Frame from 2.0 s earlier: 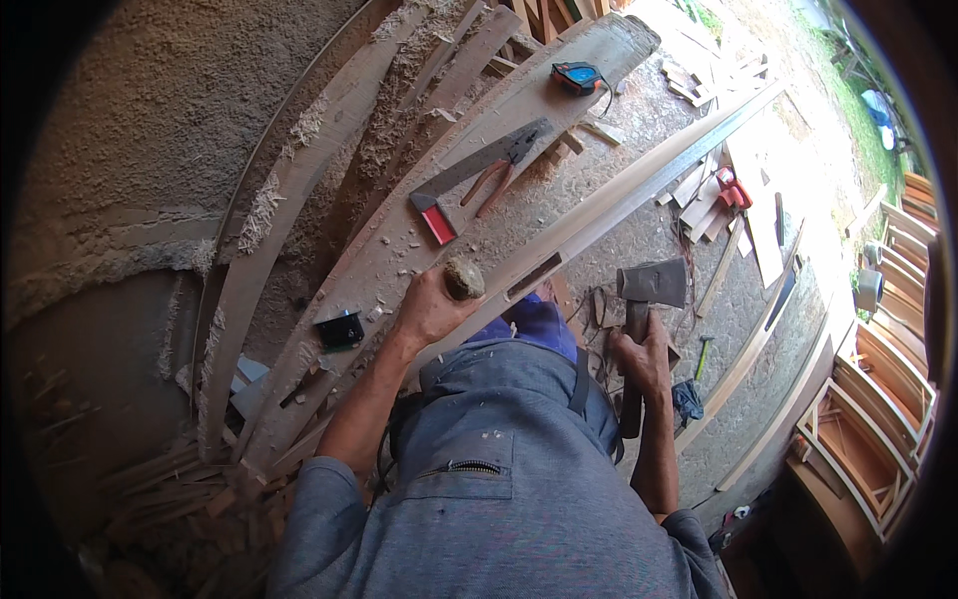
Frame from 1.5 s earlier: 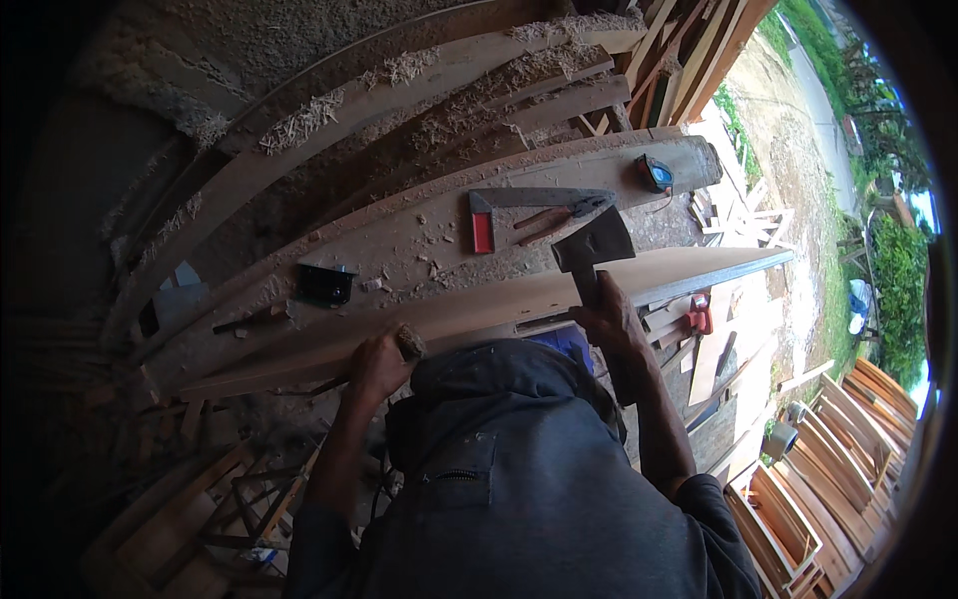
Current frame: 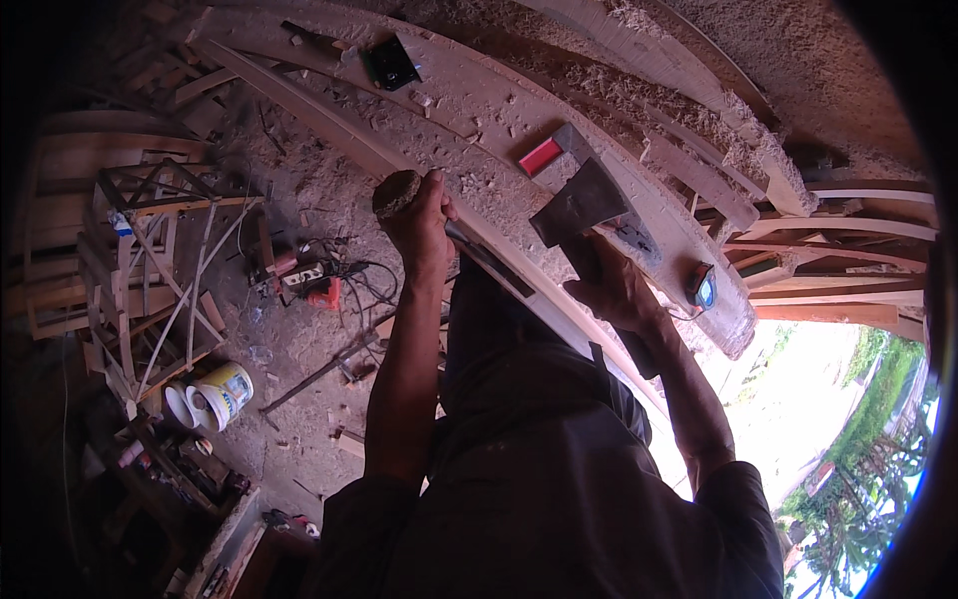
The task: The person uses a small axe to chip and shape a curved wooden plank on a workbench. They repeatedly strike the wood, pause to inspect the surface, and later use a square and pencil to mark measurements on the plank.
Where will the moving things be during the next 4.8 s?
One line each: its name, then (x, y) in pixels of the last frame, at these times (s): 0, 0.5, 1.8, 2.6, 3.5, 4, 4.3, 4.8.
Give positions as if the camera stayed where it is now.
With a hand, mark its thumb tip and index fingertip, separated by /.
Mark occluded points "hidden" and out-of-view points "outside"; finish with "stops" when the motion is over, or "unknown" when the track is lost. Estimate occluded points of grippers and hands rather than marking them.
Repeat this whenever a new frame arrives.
small axe with wooden handle: (588, 247) (575, 246) (637, 295) (636, 274) (532, 183) (398, 101) (408, 113) (402, 142)
chisel with mushroomed wooden handle: (418, 210) (493, 270) (542, 272) (499, 283) (432, 221) (408, 218) (418, 211) (421, 212)
left hand: (437, 172)/(433, 185) (538, 250)/(523, 249) (582, 262)/(568, 260) (527, 237)/(509, 241) (450, 189)/(443, 204) (435, 186)/(431, 203) (443, 184)/(437, 199) (439, 177)/(436, 184)
right hand: (572, 286)/(578, 236) (566, 284)/(570, 230) (636, 339)/(644, 283) (616, 298)/(623, 281) (537, 223)/(531, 180) (436, 142)/(423, 93) (434, 154)/(425, 109) (450, 148)/(423, 127)

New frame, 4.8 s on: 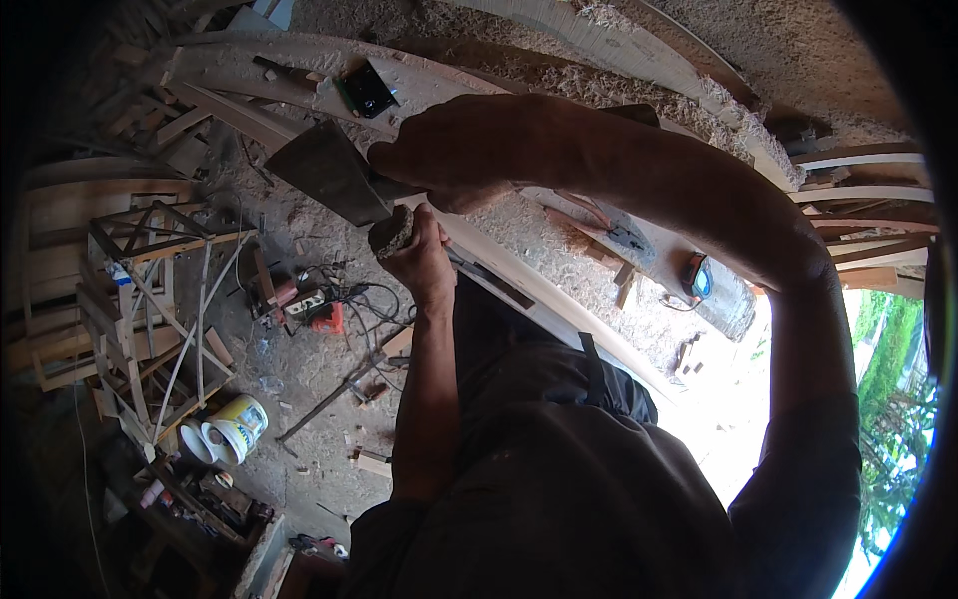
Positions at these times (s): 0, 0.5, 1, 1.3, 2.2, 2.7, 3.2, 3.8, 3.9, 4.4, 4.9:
small axe with wooden handle: (386, 180) (444, 200) (540, 192) (507, 210) (375, 184) (401, 215) (427, 178) (377, 201) (343, 198) (367, 200) (394, 222)
chisel with mushroomed wooden handle: (413, 241) (456, 298) (415, 253) (421, 255) (418, 249) (428, 256) (409, 258) (425, 273) (418, 270) (416, 251) (434, 257)
left hand: (427, 204)/(425, 211) (474, 253)/(466, 264) (431, 216)/(428, 231) (439, 218)/(435, 240) (434, 216)/(426, 221) (447, 226)/(438, 227) (431, 223)/(430, 245) (451, 237)/(451, 254) (443, 237)/(442, 247) (432, 219)/(427, 230) (439, 216)/(428, 224)
right hand: (434, 182)/(404, 162) (485, 225)/(468, 195) (531, 237)/(533, 201) (514, 240)/(494, 197) (407, 188)/(374, 163) (434, 210)/(404, 189) (461, 203)/(433, 170) (418, 217)/(400, 185) (409, 221)/(384, 191) (415, 197)/(383, 181) (430, 211)/(398, 197)

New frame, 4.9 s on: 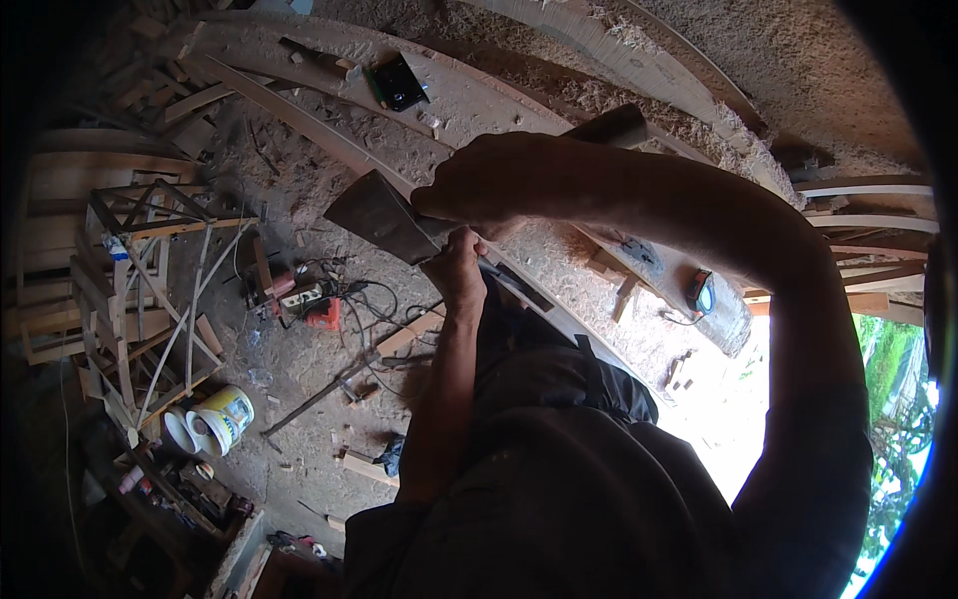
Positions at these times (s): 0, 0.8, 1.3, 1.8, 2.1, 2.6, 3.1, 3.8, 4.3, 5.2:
small axe with wooden handle: (427, 214) (442, 163) (405, 119) (368, 114) (464, 203) (589, 230) (640, 283) (631, 303) (663, 289) (663, 288)
chisel with mushroomed wooden handle: (455, 255) (439, 243) (462, 256) (452, 245) (464, 262) (491, 289) (550, 313) (523, 256) (538, 283) (568, 294)
left hand: (463, 214)/(452, 221) (463, 213)/(464, 232) (489, 231)/(491, 253) (475, 212)/(467, 229) (503, 245)/(494, 249) (532, 262)/(517, 265) (578, 284)/(567, 290) (567, 260)/(556, 256) (583, 280)/(570, 280) (597, 290)/(586, 291)
right hand: (465, 206)/(433, 190) (472, 195)/(455, 162) (438, 141)/(413, 106) (429, 134)/(396, 105) (506, 213)/(473, 191) (583, 267)/(583, 224) (633, 318)/(640, 265) (634, 323)/(638, 290) (646, 313)/(658, 287) (648, 312)/(660, 283)

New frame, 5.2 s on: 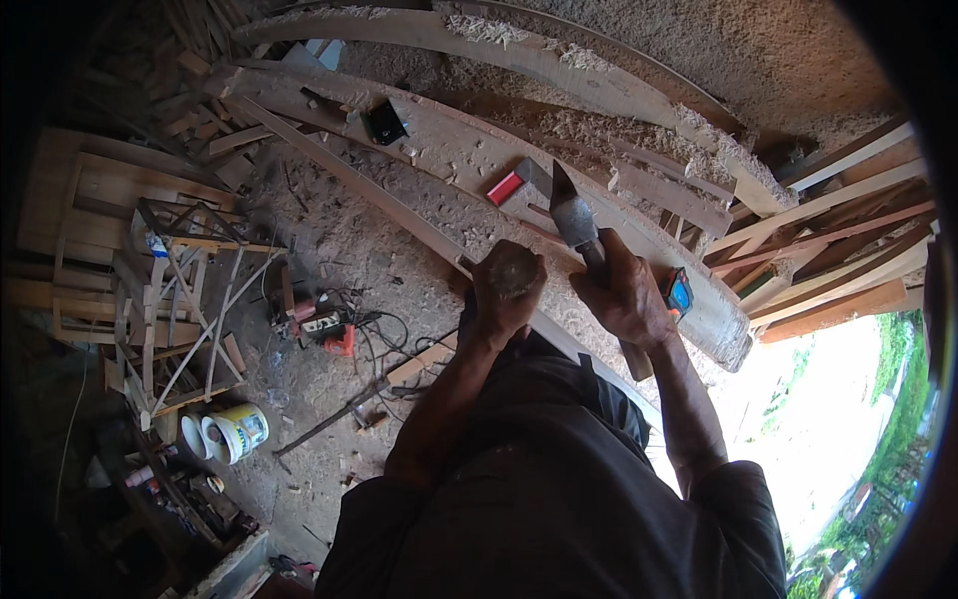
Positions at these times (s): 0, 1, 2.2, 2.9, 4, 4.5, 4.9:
small axe with wooden handle: (594, 258) (583, 372) (401, 393) (406, 379) (420, 378) (442, 395) (573, 521)
chisel with mushroomed wooden handle: (510, 276) (525, 184) (544, 269) (539, 256) (572, 314) (558, 346) (562, 327)
left hand: (540, 272)/(526, 272) (543, 230)/(565, 184) (531, 313)/(549, 304) (537, 300)/(534, 283) (573, 349)/(570, 341) (548, 366)/(553, 364) (551, 354)/(557, 353)
right hand: (581, 281)/(592, 254) (573, 349)/(589, 356) (396, 368)/(411, 382) (399, 355)/(420, 370) (408, 346)/(424, 363) (434, 369)/(458, 391) (569, 443)/(589, 472)

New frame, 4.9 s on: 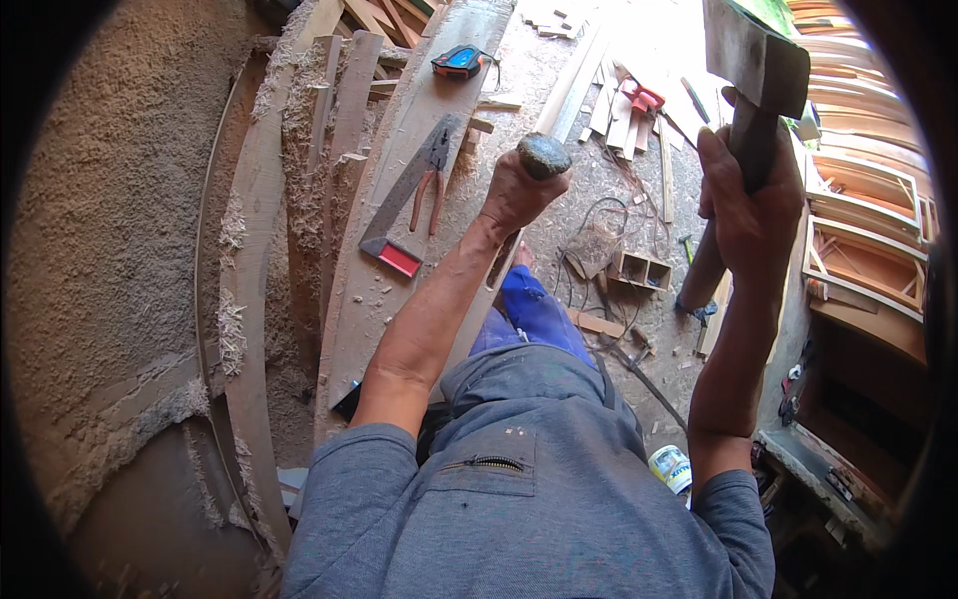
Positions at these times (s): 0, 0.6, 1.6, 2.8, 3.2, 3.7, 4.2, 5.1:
small axe with wooden handle: (751, 132) (627, 246) (669, 209) (643, 284) (634, 283) (620, 285) (626, 294) (610, 287)
chisel with mushroomed wooden handle: (536, 172) (537, 175) (534, 156) (536, 152) (525, 183) (515, 280) (514, 295) (478, 248)
left hand: (567, 178)/(563, 172) (570, 179)/(557, 174) (568, 161)/(556, 160) (573, 158)/(564, 150) (559, 187)/(542, 187) (549, 271)/(533, 271) (547, 284)/(529, 282) (519, 240)/(502, 237)
right hand: (681, 143)/(701, 120) (596, 264)/(611, 242) (635, 228)/(651, 212) (615, 294)/(628, 277) (607, 291)/(619, 271) (599, 298)/(610, 282) (604, 308)/(614, 289) (592, 300)/(600, 282)

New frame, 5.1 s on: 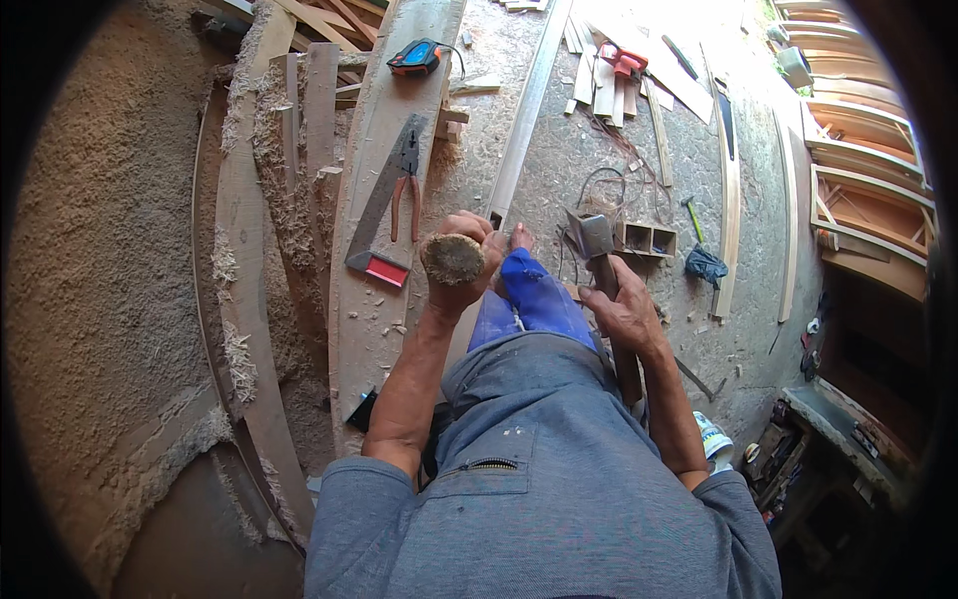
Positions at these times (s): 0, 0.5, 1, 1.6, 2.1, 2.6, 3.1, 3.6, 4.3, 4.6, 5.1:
small axe with wooden handle: (605, 277) (616, 264) (635, 251) (631, 254) (591, 249) (558, 231) (603, 250) (623, 255) (619, 248) (617, 247) (619, 233)
chisel with mushroomed wooden handle: (457, 258) (494, 169) (502, 170) (473, 172) (442, 285) (484, 331) (461, 193) (461, 314) (500, 166) (522, 173) (431, 119)
left hand: (499, 243)/(480, 243) (526, 170)/(521, 173) (531, 167)/(521, 178) (514, 165)/(505, 170) (489, 278)/(477, 274) (505, 309)/(498, 309) (505, 185)/(489, 193) (502, 296)/(485, 298) (527, 151)/(521, 147) (545, 175)/(540, 169) (485, 103)/(470, 101)
right hand: (586, 293)/(594, 272) (597, 278)/(601, 260) (620, 260)/(623, 246) (618, 256)/(618, 247) (587, 279)/(593, 228) (545, 259)/(552, 225) (578, 273)/(588, 250) (606, 272)/(612, 253) (602, 263)/(605, 246) (602, 259)/(604, 243) (603, 245)/(605, 231)

